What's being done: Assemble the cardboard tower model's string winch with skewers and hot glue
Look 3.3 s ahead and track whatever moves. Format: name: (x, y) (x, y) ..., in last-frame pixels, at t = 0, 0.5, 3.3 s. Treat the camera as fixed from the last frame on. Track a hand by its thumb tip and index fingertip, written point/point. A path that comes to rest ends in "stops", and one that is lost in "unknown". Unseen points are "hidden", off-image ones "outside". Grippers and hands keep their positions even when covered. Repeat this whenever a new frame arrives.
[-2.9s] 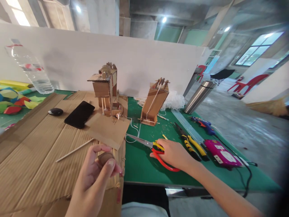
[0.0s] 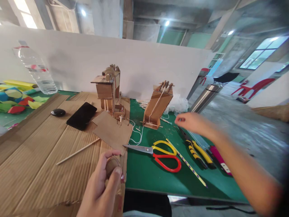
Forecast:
right hand: (175, 121)/(176, 125) (166, 157)/(160, 151) unknown

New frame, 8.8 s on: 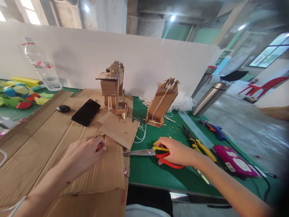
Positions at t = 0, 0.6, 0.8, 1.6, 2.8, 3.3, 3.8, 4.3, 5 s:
small cardboard disc: hidden hidden hidden hidden (123, 145) (125, 141) (126, 143) (121, 145) (104, 135)
small flat cardboard sheet: (118, 129) (124, 130) (124, 129) (125, 127) (127, 127) (127, 127) (127, 127) (127, 127) (123, 129)
left hand: (102, 145)/(101, 149) (90, 142)/(87, 146) (94, 138)/(92, 143) (107, 135)/(104, 139) (125, 143)/(130, 143) (127, 145)/(128, 135) (128, 149)/(130, 134) (126, 148)/(120, 142) (114, 135)/(109, 134)
right hand: (159, 162)/(159, 151) (134, 133)/(134, 133) (135, 132)/(136, 134) (130, 138)/(132, 138) (175, 101)/(173, 103) unknown

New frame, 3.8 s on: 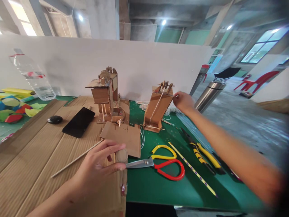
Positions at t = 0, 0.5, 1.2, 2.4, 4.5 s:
small cardboard disc: (121, 157) (116, 159) (97, 148) hidden hidden
small flat cardboard sheet: (122, 137) (122, 137) (118, 139) hidden (71, 150)
long wooden skewer: (77, 159) (77, 159) (77, 159) (77, 159) (92, 159)
left hand: (123, 164)/(125, 147) (121, 162)/(114, 156) (108, 147)/(103, 146) unknown

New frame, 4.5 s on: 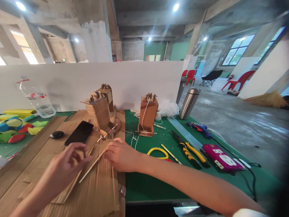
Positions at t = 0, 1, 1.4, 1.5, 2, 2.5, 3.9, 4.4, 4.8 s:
blue hot glue gun: (200, 128) (200, 128) (190, 124) (191, 124) (185, 116) (165, 123) (146, 121) (145, 122) (143, 122)
left hand: (85, 159)/(81, 151) (134, 132)/(136, 128) (132, 132)/(136, 127) (133, 133)/(136, 127) (134, 134)/(137, 127) (135, 134)/(137, 126) (136, 134)/(137, 127) (136, 134)/(137, 129) (136, 134)/(137, 131)
right hand: (107, 160)/(106, 158) (195, 126)/(204, 128) (195, 127)/(203, 132) (196, 125)/(205, 132) (183, 123)/(191, 120) (159, 132)/(165, 127) (150, 128)/(149, 122) stops

